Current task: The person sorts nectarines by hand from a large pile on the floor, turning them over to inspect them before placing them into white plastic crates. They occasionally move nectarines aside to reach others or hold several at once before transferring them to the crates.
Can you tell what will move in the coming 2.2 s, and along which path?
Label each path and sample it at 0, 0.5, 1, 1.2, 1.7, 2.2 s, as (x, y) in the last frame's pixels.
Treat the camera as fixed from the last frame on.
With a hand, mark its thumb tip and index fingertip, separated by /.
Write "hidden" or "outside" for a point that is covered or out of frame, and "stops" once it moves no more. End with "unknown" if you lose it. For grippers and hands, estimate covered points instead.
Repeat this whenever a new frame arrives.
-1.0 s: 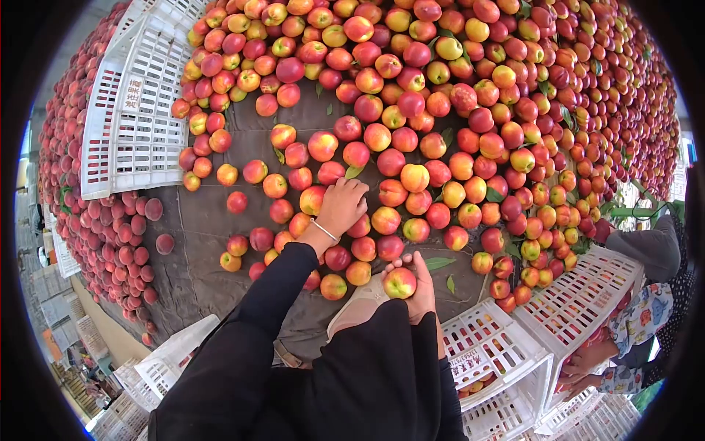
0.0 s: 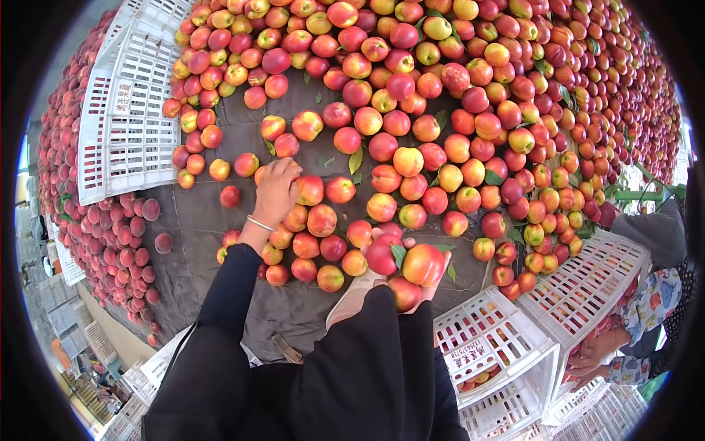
yellow-green and red nectarine: (402, 292) (496, 423) hidden hidden hidden hidden
dark red nectarine: (383, 255) (515, 402) hidden hidden hidden hidden
orange-red nectarine: (423, 265) (531, 421) hidden hidden hidden hidden
red and orange nectarine: (281, 184) (277, 193) (409, 272) (445, 317) (464, 420) outside
deep red nectarine: hidden hidden hidden hidden (419, 263) outside
left hand: (293, 184)/(298, 168) (287, 198)/(281, 179) (397, 272)/(412, 252) (399, 240)/(410, 213) (423, 269)/(435, 248) outside
right hand: (448, 252)/(406, 236) (547, 407)/(539, 397) (525, 386)/(526, 357) (469, 292)/(441, 286) (499, 387)/(473, 370) outside

